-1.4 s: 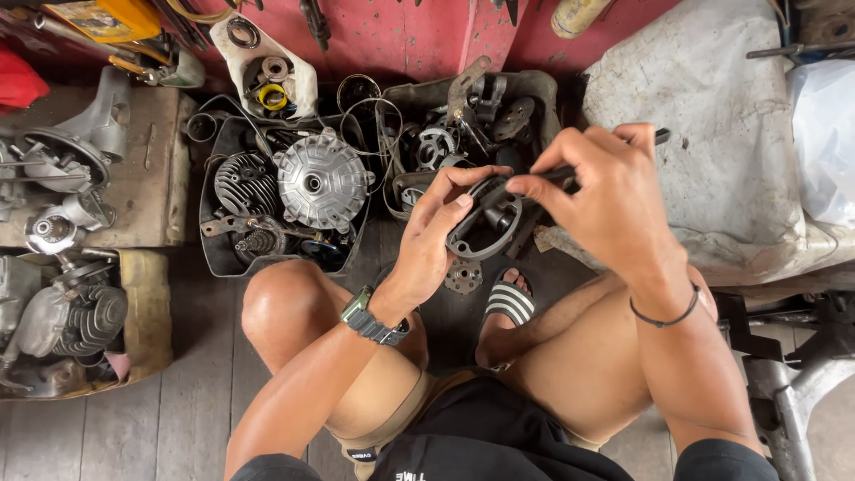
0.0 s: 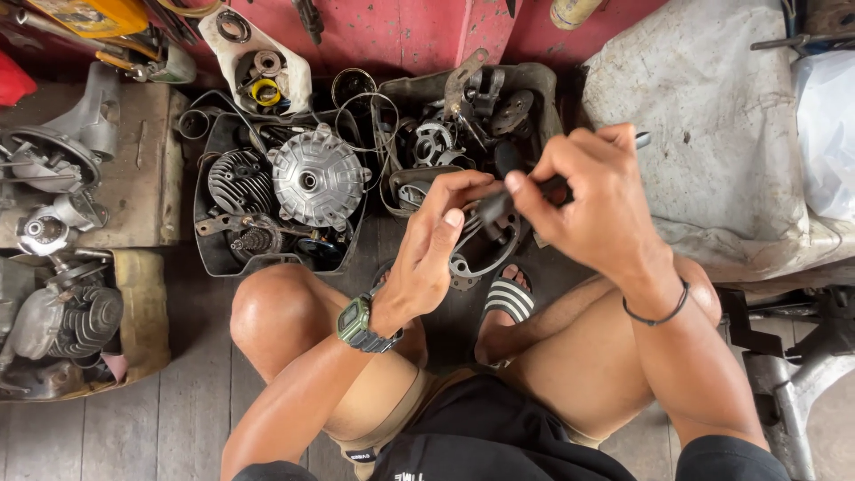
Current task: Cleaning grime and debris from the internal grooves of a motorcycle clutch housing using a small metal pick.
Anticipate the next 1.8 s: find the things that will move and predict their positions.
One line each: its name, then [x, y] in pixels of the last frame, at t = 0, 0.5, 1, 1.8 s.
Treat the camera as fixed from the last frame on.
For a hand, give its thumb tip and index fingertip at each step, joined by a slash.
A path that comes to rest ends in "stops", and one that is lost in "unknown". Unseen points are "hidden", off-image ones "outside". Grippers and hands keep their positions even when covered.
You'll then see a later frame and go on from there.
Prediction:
left hand: [454, 209]/[487, 181] [467, 217]/[498, 190] [470, 216]/[498, 188] [474, 216]/[501, 189]

